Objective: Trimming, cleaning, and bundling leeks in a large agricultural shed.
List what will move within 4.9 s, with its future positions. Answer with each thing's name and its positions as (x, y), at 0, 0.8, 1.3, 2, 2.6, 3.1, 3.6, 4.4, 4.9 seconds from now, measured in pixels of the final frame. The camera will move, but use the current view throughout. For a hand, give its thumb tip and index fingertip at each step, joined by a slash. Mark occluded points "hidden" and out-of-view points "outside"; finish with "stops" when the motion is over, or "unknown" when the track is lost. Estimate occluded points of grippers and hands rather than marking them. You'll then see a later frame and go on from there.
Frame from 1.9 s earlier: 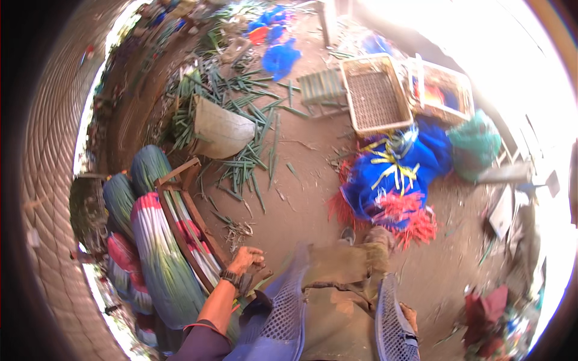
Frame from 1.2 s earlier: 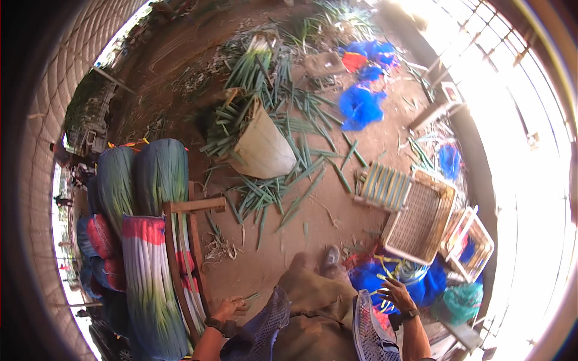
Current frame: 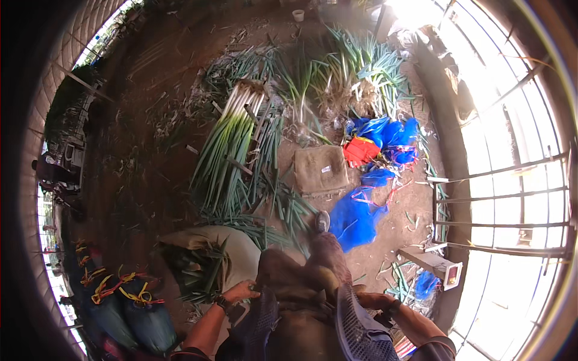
bunch of leeks with roots: (298, 90) (298, 90) (298, 90) (298, 90) (298, 96) (292, 98) (285, 87) (293, 99) (301, 73)
left hand: (262, 294)/(258, 286) (236, 190)/(254, 190) (259, 120)/(261, 119) (281, 89)/(278, 87) (271, 90)/(268, 86) (262, 95)/(259, 91) (270, 99)/(268, 96) (307, 116)/(306, 97) (310, 88)/(296, 69)
right hand: (353, 312)/(347, 309) (354, 204)/(348, 210) (318, 98)/(318, 103) (302, 120)/(313, 112) (301, 120)/(301, 121) (292, 128)/(292, 129) (294, 101)/(292, 100) (296, 105)/(296, 109) (302, 69)/(301, 76)

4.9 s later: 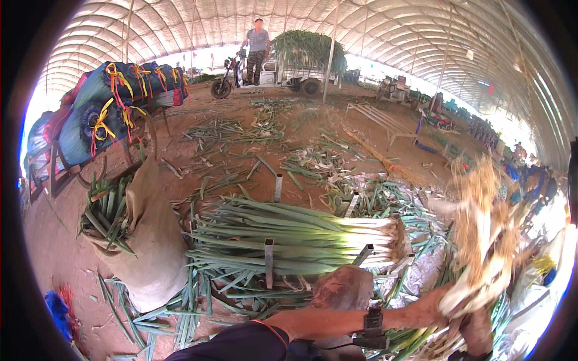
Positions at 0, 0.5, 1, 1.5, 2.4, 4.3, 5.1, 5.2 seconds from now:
bunch of leeks with roots: (462, 296) (441, 277) (428, 296) (408, 286) (399, 290) (401, 286) (427, 298) (439, 291)
left hand: (446, 328)/(467, 286) (438, 310)/(438, 268) (427, 320)/(434, 307) (413, 307)/(415, 298) (395, 314)/(398, 300) (406, 309)/(408, 299) (394, 217)/(394, 213) (383, 233)/(388, 213)
right hand: (479, 296)/(462, 302) (458, 277)/(445, 264) (450, 275)/(444, 258) (416, 260)/(440, 238) (423, 266)/(444, 239) (442, 300)/(443, 281) (411, 308)/(419, 291) (423, 302)/(432, 283)

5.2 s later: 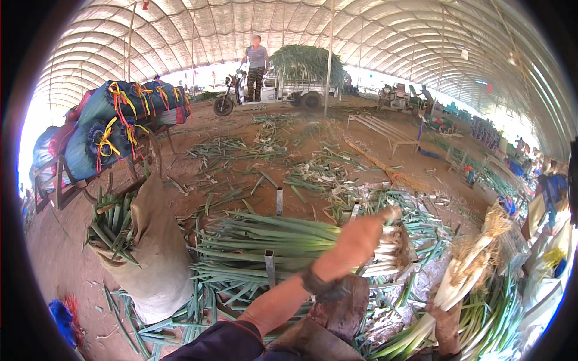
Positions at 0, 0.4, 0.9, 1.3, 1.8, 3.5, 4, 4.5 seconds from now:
bunch of leeks with roots: (447, 296) (456, 302) (449, 293) (436, 280) (444, 296) (447, 314) (465, 248) (306, 170)
left hand: (386, 240)/(391, 220) (434, 335)/(445, 313) (440, 317)/(446, 302) (428, 309)/(434, 298) (430, 319)/(435, 312) (433, 340)/(449, 294) (475, 254)/(478, 229) (341, 103)/(350, 67)
right hand: (429, 308)/(439, 288) (452, 305)/(461, 266) (467, 274)/(459, 269) (452, 272)/(450, 268) (468, 270)/(458, 272) (486, 279)/(484, 256) unknown

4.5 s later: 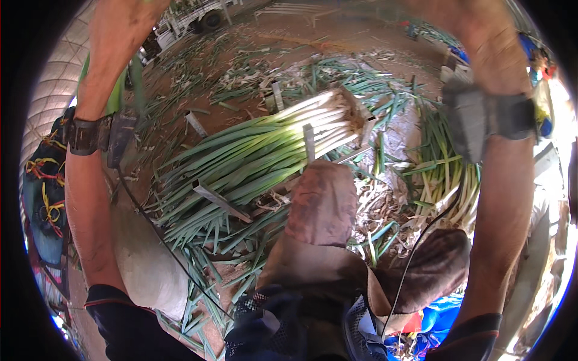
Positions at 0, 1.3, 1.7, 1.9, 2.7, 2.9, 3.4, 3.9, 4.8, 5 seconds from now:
single trimmed leek: hidden (397, 192) (384, 168) (375, 149) (374, 173) (362, 170) (368, 191) (386, 192) (381, 160) (382, 169)
bunch of leafy leeks: hidden (430, 188) (430, 188) (430, 188) (425, 185) (410, 189) (396, 189) (421, 200) (400, 164) (403, 176)
right hand: outside (391, 206)/(392, 209) (371, 194)/(377, 193) (361, 178)/(363, 175) (411, 216)/(428, 203) (390, 225)/(408, 209) (400, 219)/(399, 218) (383, 227)/(389, 224) (419, 221)/(426, 216) (438, 201)/(448, 206)

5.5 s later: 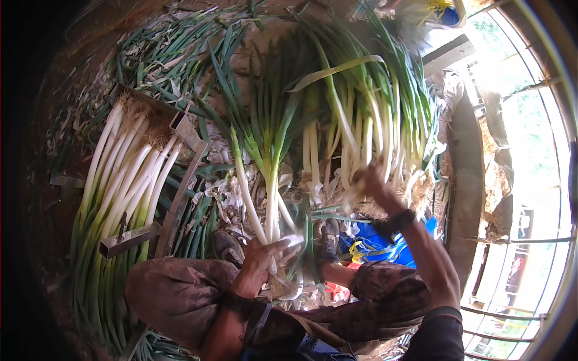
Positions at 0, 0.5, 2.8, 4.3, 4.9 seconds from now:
bunch of leafy leeks: (272, 180) (282, 191) outside (248, 327) (355, 334)
leek with green leaves: (366, 144) (311, 208) hidden hidden hidden
left hand: (283, 245)/(281, 238) (283, 244)/(281, 237) (259, 282)/(198, 261) (276, 306)/(230, 275) (311, 325)/(301, 290)
right hand: (352, 177)/(347, 179) (311, 251)/(309, 243) unknown

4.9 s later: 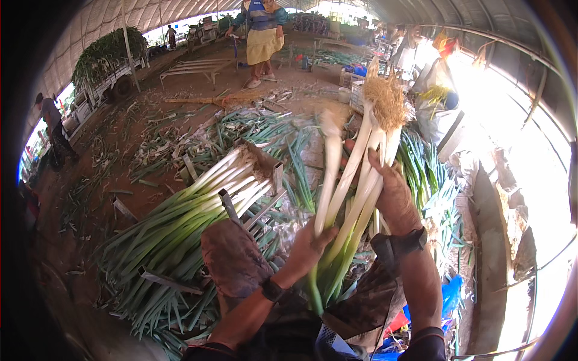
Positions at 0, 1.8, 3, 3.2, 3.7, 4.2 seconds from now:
bunch of leafy leeks: (352, 208) (64, 178) (210, 191) (212, 187) (210, 188) hidden
left hand: (335, 228)/(334, 220) (78, 69)/(82, 39) (194, 200)/(194, 189) (201, 198)/(201, 189) (193, 196)/(196, 180) (183, 200)/(184, 187)
right hand: (364, 174)/(360, 149) outside (235, 189)/(236, 197) (238, 183)/(242, 190) (226, 201)/(230, 184) (357, 228)/(371, 214)

